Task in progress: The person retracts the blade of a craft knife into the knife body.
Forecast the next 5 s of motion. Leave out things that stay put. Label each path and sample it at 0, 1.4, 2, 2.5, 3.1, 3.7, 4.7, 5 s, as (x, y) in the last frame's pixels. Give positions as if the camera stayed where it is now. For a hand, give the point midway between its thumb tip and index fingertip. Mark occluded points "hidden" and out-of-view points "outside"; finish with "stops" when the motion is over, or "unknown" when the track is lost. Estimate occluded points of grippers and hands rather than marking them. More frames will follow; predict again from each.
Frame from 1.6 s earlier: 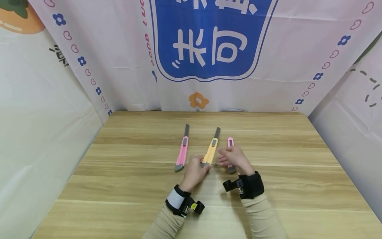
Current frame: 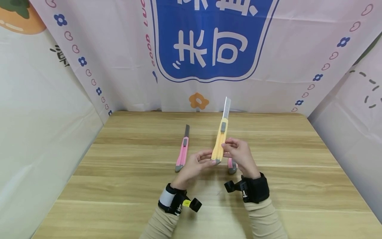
yellow craft knife: (221, 137) (228, 148) stops
left hand: (210, 156) (216, 169) stops
right hand: (218, 143) (222, 135) (223, 135) (221, 135) (221, 135) stops

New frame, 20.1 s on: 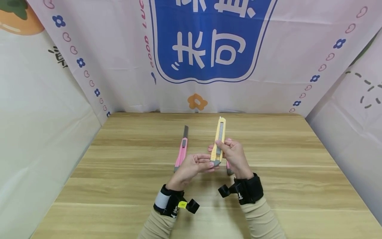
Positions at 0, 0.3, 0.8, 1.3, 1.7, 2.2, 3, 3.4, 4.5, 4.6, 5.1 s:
yellow craft knife: (218, 141) (217, 139) (217, 140) (217, 141) (217, 141) (217, 141) (216, 140) (216, 139) (216, 138) (215, 139) (210, 141)
left hand: (209, 161) (209, 160) (208, 161) (209, 161) (209, 161) (209, 160) (208, 159) (208, 158) (207, 157) (207, 157) (206, 154)
right hand: (210, 140) (209, 139) (208, 141) (209, 141) (209, 142) (208, 142) (208, 141) (207, 141) (206, 143) (206, 144) (202, 148)

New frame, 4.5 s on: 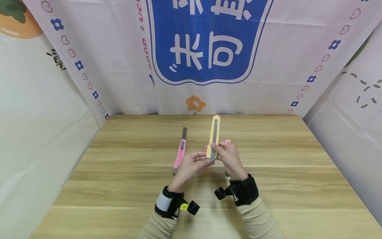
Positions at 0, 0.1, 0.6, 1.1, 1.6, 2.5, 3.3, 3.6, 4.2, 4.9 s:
yellow craft knife: (214, 139) (213, 139) (208, 142) (207, 144) (203, 152) (203, 157) stops
left hand: (205, 158) (205, 158) (204, 155) (201, 157) (199, 163) (200, 167) (198, 167) (188, 157) (176, 164) (176, 166)
right hand: (204, 144) (204, 144) (200, 149) (205, 146) (223, 137) (229, 134) (227, 134) (227, 134) stops

